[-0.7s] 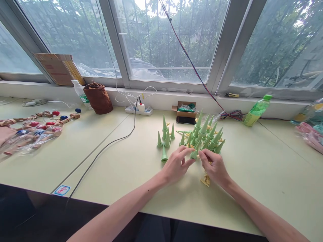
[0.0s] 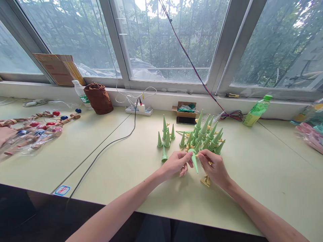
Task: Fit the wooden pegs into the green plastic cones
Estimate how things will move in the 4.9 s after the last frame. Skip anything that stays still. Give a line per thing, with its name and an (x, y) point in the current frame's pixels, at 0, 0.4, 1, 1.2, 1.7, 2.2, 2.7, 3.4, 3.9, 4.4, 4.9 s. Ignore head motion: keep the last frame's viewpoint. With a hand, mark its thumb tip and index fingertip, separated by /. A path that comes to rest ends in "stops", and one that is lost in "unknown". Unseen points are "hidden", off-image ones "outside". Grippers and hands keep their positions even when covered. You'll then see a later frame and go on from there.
green plastic cone: (194, 160) (195, 164) (196, 160) (195, 159) (196, 155) (195, 159) (194, 155) (193, 153) (195, 154) (197, 154) (194, 161)
left hand: (194, 151)/(192, 166) (196, 156)/(190, 163) (198, 162)/(197, 159) (198, 161)/(197, 158) (191, 148)/(194, 166) (195, 154)/(194, 165) (199, 165)/(194, 163) (198, 163)/(196, 158) (197, 164)/(196, 159) (193, 154)/(190, 156) (195, 154)/(191, 166)
right hand: (199, 155)/(200, 161) (200, 155)/(201, 163) (201, 154)/(205, 166) (200, 153)/(205, 165) (203, 153)/(201, 160) (200, 155)/(200, 162) (199, 155)/(204, 165) (199, 154)/(200, 161) (199, 154)/(205, 164) (203, 151)/(204, 158) (199, 155)/(201, 161)

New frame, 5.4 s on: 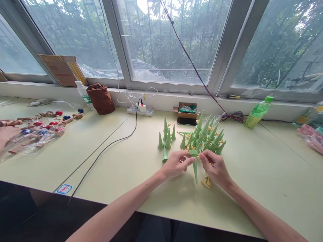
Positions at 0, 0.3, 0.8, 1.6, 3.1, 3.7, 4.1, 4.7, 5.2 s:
green plastic cone: (195, 164) (195, 163) (196, 159) (194, 161) (194, 152) (194, 158) (195, 161) (195, 160) (197, 157)
left hand: (197, 159)/(190, 165) (198, 161)/(196, 163) (198, 164)/(199, 160) (196, 154)/(195, 170) (196, 158)/(197, 153) (195, 152)/(194, 165) (198, 158)/(193, 162) (197, 159)/(196, 158) (196, 160)/(200, 153)

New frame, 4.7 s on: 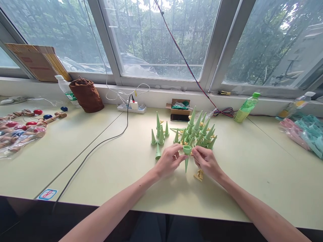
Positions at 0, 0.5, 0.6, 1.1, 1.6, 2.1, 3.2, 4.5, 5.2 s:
green plastic cone: (187, 156) (189, 153) (188, 151) (187, 154) (186, 151) (189, 150) (189, 159) (190, 149) (186, 152)
left hand: (189, 155)/(188, 154) (188, 156)/(192, 149) (188, 155)/(190, 147) (187, 149)/(185, 160) (190, 157)/(188, 158) (190, 158)/(192, 155) (190, 155)/(186, 160) (188, 151)/(185, 152) (189, 156)/(187, 160)

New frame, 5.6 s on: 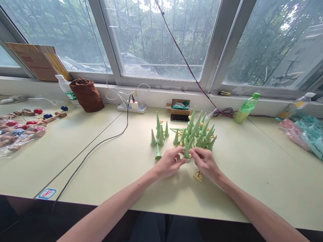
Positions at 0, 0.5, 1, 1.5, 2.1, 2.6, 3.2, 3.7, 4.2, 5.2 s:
green plastic cone: (187, 151) (186, 149) (185, 148) (185, 150) (187, 153) (187, 154) (187, 154) (184, 149) (182, 152) (182, 156)
small wooden peg: (190, 155) (190, 153) (188, 152) (188, 154) (188, 158) (188, 159) (188, 159) (188, 156) (186, 157) (185, 159)
left hand: (190, 160)/(189, 158) (189, 156)/(192, 150) (187, 151)/(190, 149) (187, 152)/(189, 159) (187, 153)/(186, 165) (188, 155)/(188, 167) (188, 154)/(186, 167) (189, 155)/(185, 155) (187, 156)/(180, 159) (184, 146)/(187, 157)
right hand: (191, 151)/(198, 161) (191, 147)/(196, 157) (188, 151)/(194, 159) (188, 153)/(195, 161) (187, 160)/(196, 165) (185, 162)/(195, 166) (186, 162)/(195, 165) (184, 158)/(193, 164) (181, 162)/(192, 167) (182, 162)/(190, 166)

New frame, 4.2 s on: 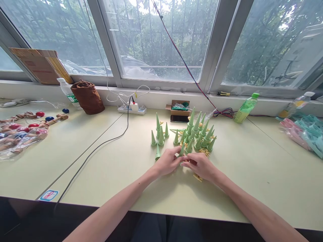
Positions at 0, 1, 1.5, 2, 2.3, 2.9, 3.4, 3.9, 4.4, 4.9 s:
green plastic cone: (182, 153) (182, 156) (182, 157) (182, 161) (182, 162) (182, 162) (182, 157) (183, 153) stops
left hand: (187, 157)/(180, 160) (184, 147)/(187, 158) (184, 148)/(187, 159) (187, 151)/(184, 164) (188, 152)/(184, 165) (187, 152)/(184, 165) (184, 151)/(180, 158) (183, 153)/(185, 150) (175, 148)/(178, 143) (173, 150)/(178, 153)
right hand: (182, 163)/(192, 167) (182, 163)/(190, 166) (182, 162)/(190, 168) (182, 164)/(190, 169) (182, 165)/(191, 169) (181, 166)/(191, 169) (182, 165)/(189, 167) (185, 159)/(190, 167) (183, 156)/(189, 164) (189, 150)/(196, 161)

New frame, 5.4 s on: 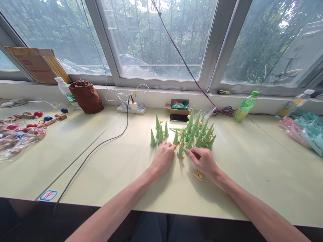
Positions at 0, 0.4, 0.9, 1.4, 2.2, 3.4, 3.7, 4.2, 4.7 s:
green plastic cone: (181, 151) (181, 151) hidden hidden (181, 150) (177, 144) (177, 145) (178, 144) (181, 147)
small wooden peg: (175, 147) (178, 142) (186, 153) (186, 154) (190, 146) (188, 147) (188, 147) (188, 147) (185, 150)
left hand: (171, 150)/(176, 154) (178, 146)/(181, 144) (186, 156)/(189, 152) (186, 157)/(190, 152) (182, 149)/(181, 141) (181, 144)/(178, 146) (181, 144)/(178, 146) (181, 144)/(179, 146) (183, 147)/(180, 147)
right hand: (188, 151)/(197, 160) (189, 151)/(189, 156) (188, 154)/(185, 157) (189, 153)/(187, 156) (192, 149)/(193, 148) (191, 149)/(191, 148) (191, 149)/(190, 149) (192, 150)/(191, 150) (189, 153)/(188, 151)

